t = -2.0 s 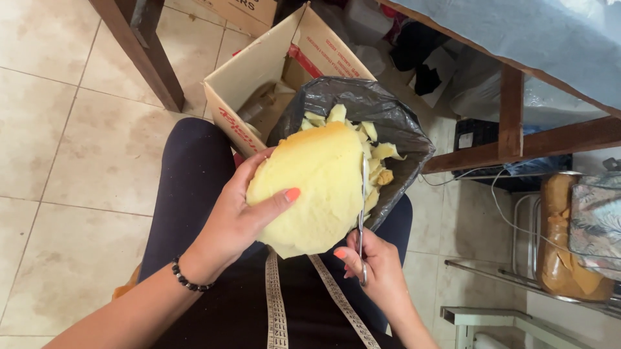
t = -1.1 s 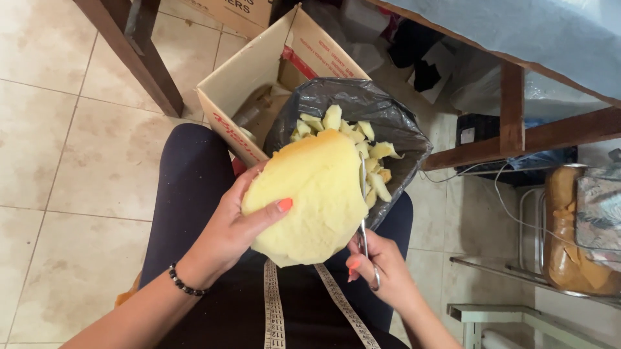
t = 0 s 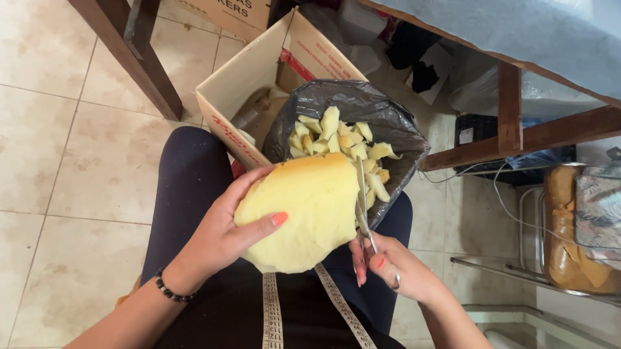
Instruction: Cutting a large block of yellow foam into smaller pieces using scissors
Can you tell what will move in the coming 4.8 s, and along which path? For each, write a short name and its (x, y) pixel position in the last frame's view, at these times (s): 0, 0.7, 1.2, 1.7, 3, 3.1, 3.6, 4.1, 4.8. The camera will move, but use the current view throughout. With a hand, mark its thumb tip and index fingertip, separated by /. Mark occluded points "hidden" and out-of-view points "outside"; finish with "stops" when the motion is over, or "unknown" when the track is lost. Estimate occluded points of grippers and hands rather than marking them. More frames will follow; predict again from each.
large yellow foam block: (299, 212) (307, 219) (306, 214) (287, 207) (309, 216) (308, 218) (293, 224) (293, 214) (298, 225)
metal scissors: (367, 223) (369, 230) (361, 227) (375, 226) (343, 227) (346, 230) (352, 212) stops
left hand: (281, 219)/(276, 170) (291, 224)/(285, 165) (290, 210)/(286, 167) (261, 206)/(266, 163) (326, 193)/(324, 162) (333, 194)/(332, 184) (331, 186)/(320, 188) (334, 194)/(332, 179) (339, 189)/(340, 178)
right hand: (372, 254)/(364, 269) (349, 272)/(379, 249) (345, 252)/(361, 256) (390, 263)/(371, 263) (330, 275)/(356, 257) (336, 279)/(359, 258) (341, 242)/(358, 247) (351, 244)/(365, 253) (344, 252)/(369, 240)

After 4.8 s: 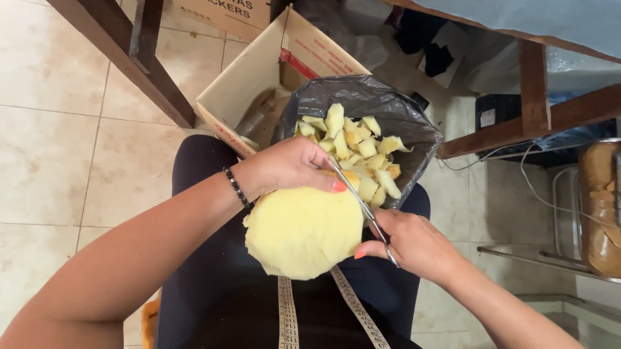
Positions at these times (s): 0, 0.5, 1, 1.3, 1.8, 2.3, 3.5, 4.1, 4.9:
large yellow foam block: (305, 227) (295, 226) (343, 170) (358, 169) (430, 171) (384, 191) (303, 191) (295, 186) (307, 203)
metal scissors: (366, 209) (370, 214) (417, 191) (423, 188) (463, 242) (464, 208) (356, 218) (376, 216) (360, 210)
left hand: (344, 188)/(346, 176) (334, 187)/(331, 182) (334, 215)/(377, 225) (344, 242)/(353, 249) (230, 214)/(224, 214) (246, 221)/(244, 183) (295, 203)/(292, 162) (287, 197)/(282, 153) (300, 209)/(297, 171)
right hand: (355, 251)/(382, 238) (367, 250)/(382, 251) (439, 226)/(377, 220) (385, 200)/(372, 177) (446, 225)/(451, 183) (409, 233)/(409, 209) (338, 254)/(361, 255) (368, 262)/(369, 249) (342, 248)/(375, 247)

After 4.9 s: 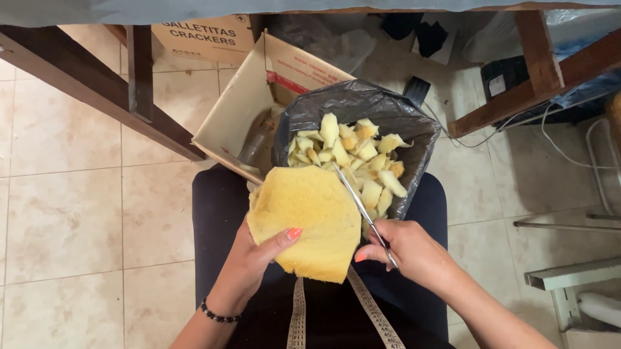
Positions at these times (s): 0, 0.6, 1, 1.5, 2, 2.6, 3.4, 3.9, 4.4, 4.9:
large yellow foam block: (307, 221) (306, 228) (302, 218) (255, 201) (335, 195) (284, 220) (292, 205) (281, 198) (293, 211) (289, 204)
metal scissors: (366, 215) (373, 241) (366, 228) (397, 224) (419, 188) (381, 245) (372, 228) (388, 234) (375, 224) (373, 218)
left hand: (299, 230)/(294, 191) (294, 241)/(293, 201) (291, 230)/(257, 209) (255, 247)/(209, 191) (346, 273)/(329, 218) (259, 240)/(253, 186) (272, 217)/(261, 175) (265, 219)/(246, 175) (290, 238)/(255, 194) (280, 224)/(255, 189)
right hand: (354, 257)/(388, 249) (371, 287)/(381, 263) (354, 272)/(385, 267) (405, 266)/(389, 261) (385, 224)/(382, 216) (383, 300)/(375, 270) (359, 262)/(380, 269) (392, 283)/(383, 268) (359, 266)/(394, 249) (361, 259)/(389, 257)

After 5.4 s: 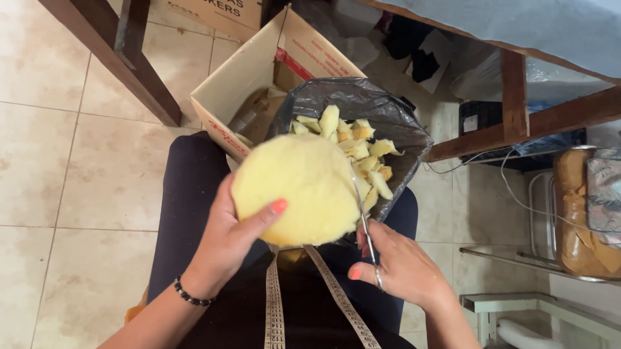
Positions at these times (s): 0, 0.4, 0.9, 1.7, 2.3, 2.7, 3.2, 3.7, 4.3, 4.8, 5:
large yellow foam block: (297, 189) (299, 186) (289, 176) (338, 206) (318, 193) (305, 214) (293, 206) (286, 199) (297, 200) (292, 207) (288, 230)
metal scissors: (366, 225) (361, 219) (369, 212) (410, 181) (390, 186) (401, 199) (360, 217) (376, 220) (365, 220) (362, 228) (350, 241)
left hand: (280, 205)/(259, 161) (286, 202)/(265, 159) (273, 192)/(256, 153) (301, 225)/(289, 153) (297, 223)/(287, 162) (285, 225)/(274, 174) (278, 202)/(267, 165) (267, 193)/(263, 160) (280, 196)/(282, 160) (273, 197)/(274, 168) (270, 225)/(276, 187)
right hand: (352, 268)/(366, 252) (340, 250)/(367, 255) (358, 248)/(375, 254) (363, 229)/(368, 187) (361, 224)/(372, 196) (378, 254)/(375, 222) (343, 262)/(373, 251) (383, 248)/(374, 262) (349, 256)/(370, 259) (345, 259)/(361, 268) (355, 287)/(358, 272)

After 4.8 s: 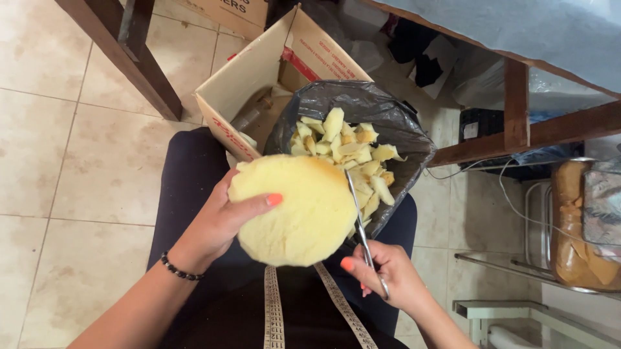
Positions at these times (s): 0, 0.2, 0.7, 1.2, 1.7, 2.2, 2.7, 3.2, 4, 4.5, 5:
large yellow foam block: (295, 209) (290, 233) (291, 195) (236, 153) (477, 199) (466, 210) (458, 208) (464, 208) (464, 215) (385, 219) (306, 202)
metal scissors: (363, 233) (351, 246) (353, 218) (419, 232) (545, 234) (513, 245) (502, 238) (510, 237) (517, 245) (446, 207) (407, 229)
pile of yellow foam scraps: (347, 153) (347, 153) (347, 153) (347, 153) (347, 153) (351, 163) (338, 168) (355, 168) (349, 146) stops
left hand: (277, 199)/(278, 170) (272, 227)/(278, 188) (280, 178)/(282, 152) (214, 160)/(207, 111) (380, 203)/(388, 146) (347, 185)/(363, 187) (317, 154)/(328, 166) (331, 158)/(366, 139) (330, 222)/(321, 223) (338, 199)/(406, 199) (277, 214)/(273, 164)
right hand: (345, 263)/(361, 272) (355, 292)/(357, 277) (339, 247)/(354, 260) (439, 282)/(377, 264) (485, 240)/(479, 202) (474, 240)/(468, 213) (469, 233)/(460, 210) (471, 237)/(465, 209) (476, 249)/(470, 215) (431, 231)/(398, 203) (391, 279)/(372, 244)

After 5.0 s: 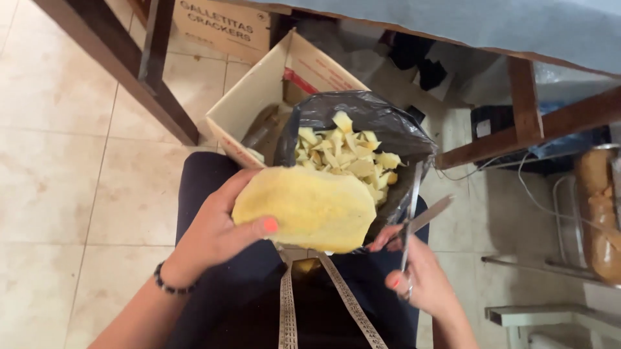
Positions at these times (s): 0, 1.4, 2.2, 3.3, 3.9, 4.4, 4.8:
large yellow foam block: (305, 208) (314, 220) (303, 213) (301, 211) (321, 217) (310, 220) (323, 236)
metal scissors: (408, 229) (376, 238) (378, 228) (375, 237) (376, 230) (383, 239) (380, 246)
left hand: (277, 221)/(272, 175) (298, 207)/(302, 192) (280, 194)/(290, 191) (277, 193)/(289, 187) (300, 197)/(309, 187) (290, 199)/(304, 193) (312, 221)/(316, 211)
right hand: (393, 278)/(376, 247) (354, 286)/(383, 242) (367, 274)/(392, 268) (368, 283)/(388, 275) (367, 278)/(390, 269) (395, 278)/(388, 274) (387, 291)/(395, 271)

